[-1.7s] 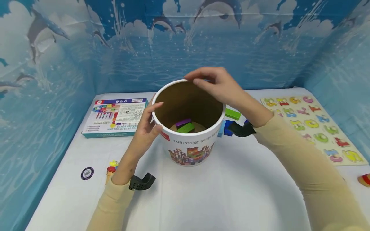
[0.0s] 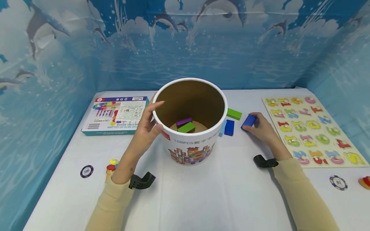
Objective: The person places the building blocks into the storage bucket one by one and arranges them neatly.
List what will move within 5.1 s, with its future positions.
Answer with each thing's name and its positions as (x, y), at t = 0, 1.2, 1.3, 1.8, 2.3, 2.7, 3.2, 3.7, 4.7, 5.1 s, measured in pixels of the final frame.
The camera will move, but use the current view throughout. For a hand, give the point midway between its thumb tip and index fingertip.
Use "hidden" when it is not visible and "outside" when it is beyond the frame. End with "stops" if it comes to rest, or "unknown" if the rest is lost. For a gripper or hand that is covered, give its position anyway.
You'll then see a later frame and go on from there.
dark blue rectangular block: (249, 122) (197, 81) (189, 87) (183, 114) hidden hidden hidden hidden hidden hidden
green rectangular block: (234, 114) (234, 114) (234, 114) (234, 114) (234, 114) (234, 114) (233, 114) (239, 111) (204, 84) (179, 105)
right hand: (253, 119) (206, 71) (197, 77) (186, 110) (209, 88) (250, 103) (241, 114) (246, 110) (215, 79) (186, 102)

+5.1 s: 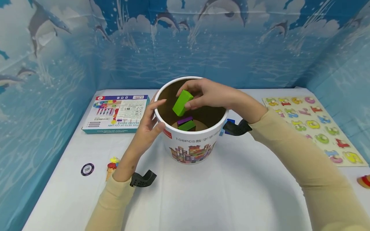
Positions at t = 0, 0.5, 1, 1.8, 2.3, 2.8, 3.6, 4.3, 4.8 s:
dark blue rectangular block: (231, 122) (231, 122) (231, 122) (229, 124) (236, 118) (252, 54) (180, 94) hidden hidden
right hand: (188, 101) (188, 104) (247, 99) (235, 125) (243, 113) (266, 50) (185, 89) (185, 103) (244, 102)

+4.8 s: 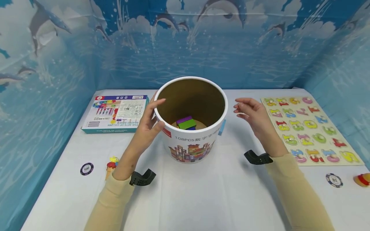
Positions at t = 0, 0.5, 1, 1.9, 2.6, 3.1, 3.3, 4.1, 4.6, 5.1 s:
light blue block: (222, 128) (223, 126) (225, 126) (229, 67) (183, 105) hidden hidden hidden hidden hidden
small red block: hidden hidden hidden hidden hidden hidden hidden hidden (229, 114) (242, 87)
right hand: (242, 102) (227, 122) (229, 124) (238, 63) (185, 99) (205, 79) unknown

